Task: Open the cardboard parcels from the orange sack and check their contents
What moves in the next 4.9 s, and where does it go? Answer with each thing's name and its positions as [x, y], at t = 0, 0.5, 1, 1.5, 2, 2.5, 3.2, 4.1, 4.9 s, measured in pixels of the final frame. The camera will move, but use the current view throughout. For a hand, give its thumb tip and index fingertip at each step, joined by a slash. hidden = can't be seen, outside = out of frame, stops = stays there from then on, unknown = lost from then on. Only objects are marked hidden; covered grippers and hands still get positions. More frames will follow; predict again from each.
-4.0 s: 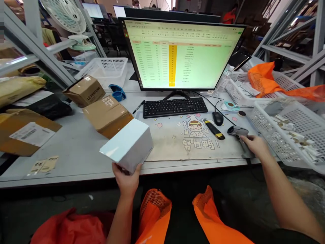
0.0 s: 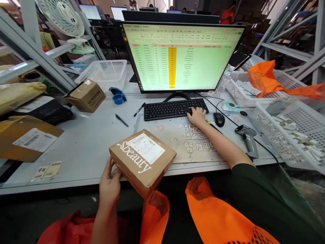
Sbeauty cardboard box with yellow tape: [143, 161] [149, 147] [139, 147] [131, 148] [128, 149] [127, 145] [133, 153] [173, 157] [172, 157]
black and yellow utility knife: [214, 130] [214, 129] [209, 140] [163, 168] [178, 140] [190, 153] [162, 173] [184, 164] [240, 138]
left hand: [122, 166]/[110, 155] [137, 151]/[121, 137] unknown
right hand: [188, 112]/[192, 108] [216, 136]/[220, 133] [214, 147]/[210, 143] [169, 174]/[165, 158] [181, 146]/[181, 135] [194, 159]/[192, 148] [168, 179]/[164, 162] [192, 169]/[186, 156] [235, 142]/[239, 140]

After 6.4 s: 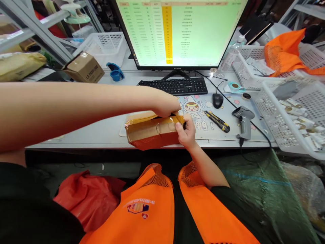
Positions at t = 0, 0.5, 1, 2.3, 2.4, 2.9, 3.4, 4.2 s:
Sbeauty cardboard box with yellow tape: [155, 129] [153, 129] [156, 124] [156, 129] [156, 128] [149, 130] [148, 138] [160, 130]
flat white product box: hidden hidden hidden hidden hidden hidden [150, 139] [160, 130]
black and yellow utility knife: [217, 121] [217, 121] [217, 121] [188, 125] [195, 123] [214, 122] stops
left hand: [166, 115]/[174, 117] [166, 110]/[180, 113] [164, 112]/[172, 110] [167, 113]/[169, 116] [168, 111]/[167, 115] [170, 107]/[169, 105] [141, 139]/[137, 135] [143, 146]/[152, 128]
right hand: [178, 123]/[181, 125] [176, 129]/[179, 129] [195, 129]/[197, 120] [188, 131]/[187, 120] [194, 127]/[193, 117] [175, 130]/[175, 120] [166, 165]/[163, 159] [175, 148]/[178, 125]

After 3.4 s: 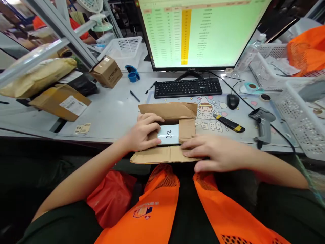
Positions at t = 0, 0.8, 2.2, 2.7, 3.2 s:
Sbeauty cardboard box with yellow tape: [167, 134] [175, 128] hidden hidden hidden
flat white product box: [168, 134] [175, 128] hidden [154, 113] [156, 109]
left hand: [160, 134]/[155, 131] [160, 141]/[168, 125] unknown
right hand: [186, 160]/[181, 154] [190, 146]/[191, 123] unknown

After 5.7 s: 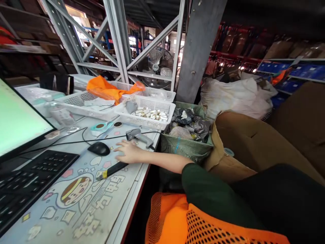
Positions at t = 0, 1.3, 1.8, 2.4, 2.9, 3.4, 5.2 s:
grey barcode scanner: [139, 138] hidden [133, 145] [135, 143] stops
black and yellow utility knife: [113, 169] [113, 169] [113, 169] [112, 172] [111, 175] [93, 205] outside

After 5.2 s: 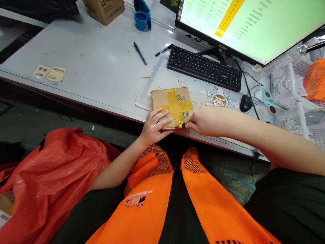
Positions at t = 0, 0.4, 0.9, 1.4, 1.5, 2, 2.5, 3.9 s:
small cardboard parcel with crossed yellow tape: [172, 107] [160, 101] [160, 101] [159, 98] [159, 99] [164, 99] [168, 101] [164, 111]
black and yellow utility knife: [186, 125] [226, 119] [196, 119] [184, 113] [184, 113] [185, 114] hidden [219, 115]
left hand: [173, 131]/[173, 120] [142, 113]/[140, 100] [126, 100]/[123, 88] [168, 123]/[165, 109] [169, 124]/[166, 110] [169, 127]/[168, 113] [160, 126]/[163, 117] [147, 103]/[126, 78]
right hand: [187, 125]/[190, 125] [225, 119]/[222, 124] [196, 120]/[191, 117] [182, 114]/[181, 115] [182, 113]/[184, 116] [180, 114]/[187, 114] unknown

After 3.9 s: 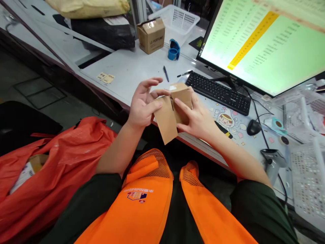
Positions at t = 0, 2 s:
small cardboard parcel with crossed yellow tape: [174, 110] [194, 104]
left hand: [163, 103]/[154, 85] [168, 92]/[166, 81]
right hand: [179, 122]/[174, 99] [221, 111]/[213, 107]

